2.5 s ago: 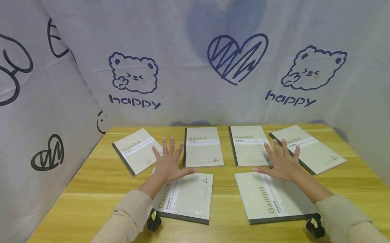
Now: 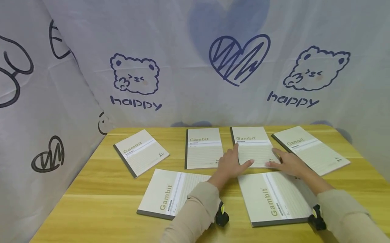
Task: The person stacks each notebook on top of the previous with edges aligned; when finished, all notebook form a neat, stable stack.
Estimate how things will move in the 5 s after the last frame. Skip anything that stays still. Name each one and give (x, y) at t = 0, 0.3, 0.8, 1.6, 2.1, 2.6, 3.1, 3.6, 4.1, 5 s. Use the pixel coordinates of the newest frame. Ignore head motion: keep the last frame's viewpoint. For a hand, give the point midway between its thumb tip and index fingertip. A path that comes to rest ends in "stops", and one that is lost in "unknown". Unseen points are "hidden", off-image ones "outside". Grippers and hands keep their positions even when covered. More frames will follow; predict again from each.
cream Gambit notebook: (252, 146) (252, 146) (252, 146) (252, 146) (253, 146) (253, 144) (252, 146) (255, 144) (256, 143) (241, 139)
left hand: (241, 149) (242, 153) (240, 153) (240, 153) (237, 150) (237, 150) (243, 152) (247, 150) (245, 148) (225, 148)
right hand: (264, 154) (264, 155) (263, 155) (264, 156) (264, 156) (263, 156) (264, 155) (267, 153) (272, 150) (259, 148)

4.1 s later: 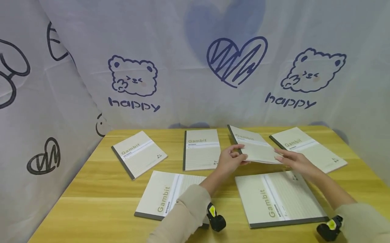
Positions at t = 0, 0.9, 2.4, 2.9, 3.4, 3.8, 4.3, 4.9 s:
cream Gambit notebook: (254, 144) (239, 140) (203, 145) stops
left hand: (243, 150) (223, 150) (188, 155) stops
right hand: (270, 151) (257, 149) (217, 151) (215, 153) stops

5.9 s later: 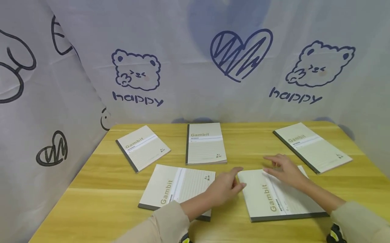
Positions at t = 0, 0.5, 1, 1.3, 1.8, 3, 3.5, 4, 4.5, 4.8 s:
cream Gambit notebook: (280, 192) (280, 192) (282, 193) (283, 194) (282, 187) (280, 181) (274, 168) (263, 148) (253, 142) (246, 143)
left hand: (240, 173) (259, 198) (261, 205) (257, 201) (246, 186) (248, 185) (253, 179) (242, 161) (236, 157) (224, 154)
right hand: (258, 161) (268, 169) (271, 173) (275, 174) (277, 171) (286, 165) (275, 153) (265, 136) (258, 131) (255, 136)

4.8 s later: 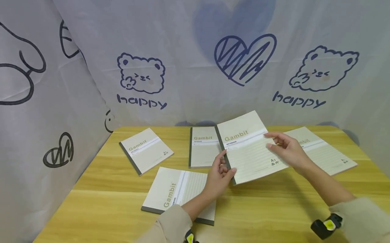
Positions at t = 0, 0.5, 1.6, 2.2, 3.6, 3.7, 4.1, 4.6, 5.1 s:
cream Gambit notebook: (250, 146) (233, 149) (211, 139) (209, 142) (209, 145) stops
left hand: (228, 157) (211, 155) (194, 144) (192, 146) (192, 148) (192, 148) (193, 145) (181, 142) (162, 159)
right hand: (259, 140) (244, 149) (223, 139) (220, 142) (220, 146) (220, 146) (223, 147) (219, 151) (209, 168)

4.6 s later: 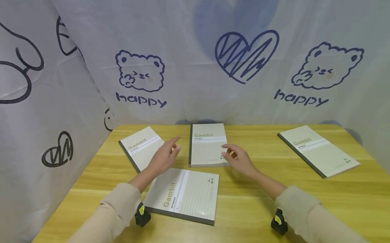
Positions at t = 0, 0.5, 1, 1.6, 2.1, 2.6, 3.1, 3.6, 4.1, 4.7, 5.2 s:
cream Gambit notebook: (183, 194) (183, 194) (183, 194) (181, 195) (182, 195) (182, 194) (181, 191) (180, 189) (178, 190) (173, 185) (169, 172)
left hand: (180, 140) (161, 158) (156, 177) (160, 194) (158, 194) (157, 194) (151, 178) (157, 177) (169, 191) (156, 181) (152, 162)
right hand: (220, 150) (209, 167) (204, 175) (202, 181) (202, 182) (202, 182) (201, 182) (200, 182) (199, 182) (194, 182) (189, 174)

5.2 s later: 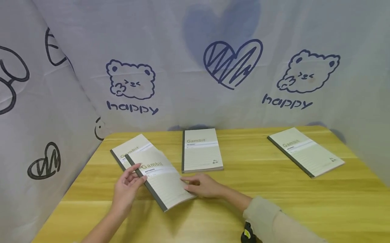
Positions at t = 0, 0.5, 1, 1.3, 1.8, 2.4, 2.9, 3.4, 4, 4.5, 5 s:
cream Gambit notebook: (161, 178) (163, 167) (178, 160) (189, 155) (198, 150) (199, 145) (201, 146) stops
left hand: (145, 168) (142, 155) (156, 147) (167, 147) (178, 148) (182, 144) (183, 145) stops
right hand: (182, 179) (182, 168) (196, 162) (205, 158) (212, 154) (213, 149) (213, 149) (214, 149) (215, 149) stops

